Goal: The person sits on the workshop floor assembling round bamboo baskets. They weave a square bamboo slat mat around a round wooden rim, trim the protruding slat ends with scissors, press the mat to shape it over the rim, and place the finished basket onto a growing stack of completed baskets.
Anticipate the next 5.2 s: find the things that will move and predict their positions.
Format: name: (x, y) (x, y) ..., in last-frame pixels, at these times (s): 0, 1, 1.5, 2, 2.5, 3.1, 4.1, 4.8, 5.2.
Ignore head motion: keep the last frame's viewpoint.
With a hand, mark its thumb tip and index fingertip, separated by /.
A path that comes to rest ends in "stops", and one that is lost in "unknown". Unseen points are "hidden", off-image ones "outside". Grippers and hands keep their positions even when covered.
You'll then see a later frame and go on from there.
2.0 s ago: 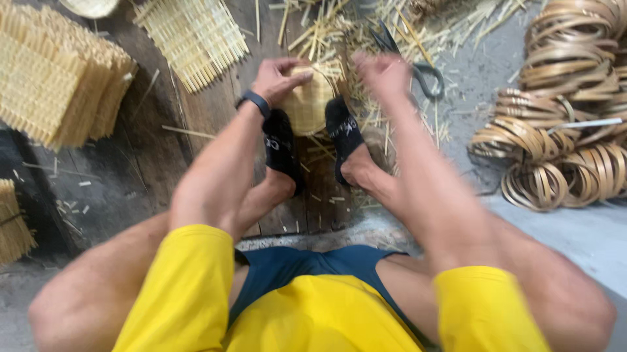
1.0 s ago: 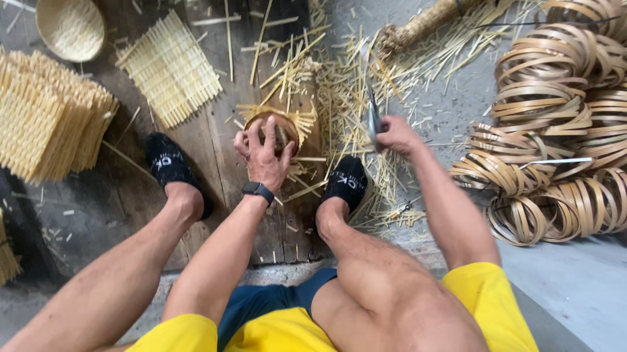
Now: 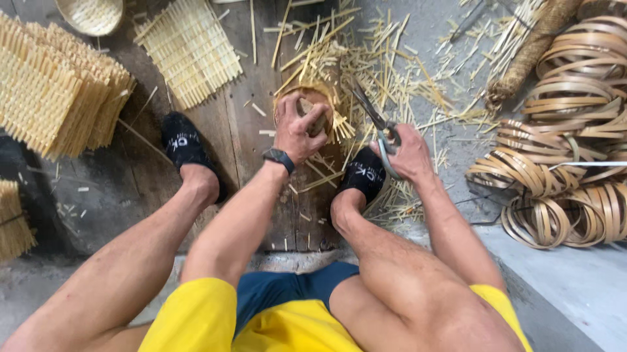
large metal scissors: (378, 125) (363, 107) (361, 106) (364, 105) (359, 107) (359, 107) (354, 105) (363, 103) (358, 110)
left hand: (322, 132)/(325, 105) (321, 129)/(299, 96) (314, 126)/(297, 92) (308, 134)/(309, 100) (314, 137)/(314, 106) (316, 139)/(317, 112) (304, 134)/(304, 97) (316, 139)/(315, 106) (311, 143)/(324, 116)
right hand: (373, 144)/(392, 135) (386, 115)/(393, 110) (377, 117)/(394, 111) (377, 112)/(392, 108) (384, 110)/(390, 110) (373, 116)/(388, 105) (368, 116)/(383, 104) (380, 114)/(393, 113) (385, 117)/(389, 114)

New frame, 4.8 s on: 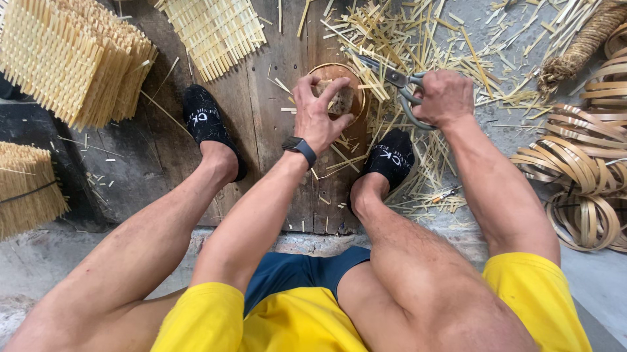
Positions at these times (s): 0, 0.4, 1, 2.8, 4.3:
large metal scissors: (397, 80) (390, 88) (388, 89) (462, 69) (462, 69)
round woven bamboo basket: (335, 95) (333, 96) (334, 99) (352, 110) hidden
round wooden mold with knob: (335, 95) (335, 97) (335, 99) (356, 106) (348, 78)
left hand: (343, 119)/(345, 82) (337, 123)/(353, 93) (335, 128)/(352, 104) (328, 98)/(327, 107) (331, 47)/(335, 49)
right hand: (414, 93)/(430, 92) (420, 96)/(425, 94) (413, 99)/(421, 99) (378, 116)/(378, 119) (352, 90)/(364, 87)

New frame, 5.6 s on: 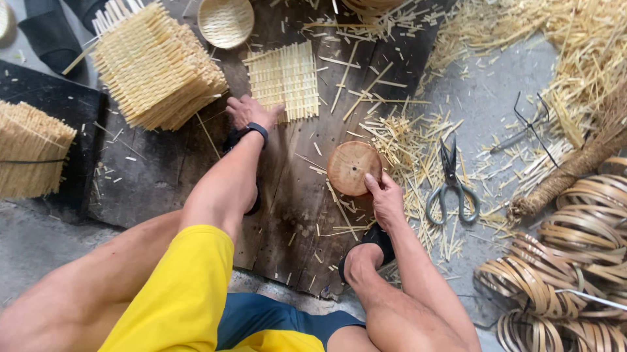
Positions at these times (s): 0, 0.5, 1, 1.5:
square woven bamboo mat: (283, 83) (359, 116) (355, 173) (342, 181)
left hand: (284, 106)/(245, 99) (318, 153)/(323, 149) (326, 168)/(315, 156) (316, 178)/(310, 164)
right hand: (368, 177)/(366, 170) (403, 176)/(386, 174) (378, 180)/(382, 176) (405, 207)/(417, 202)

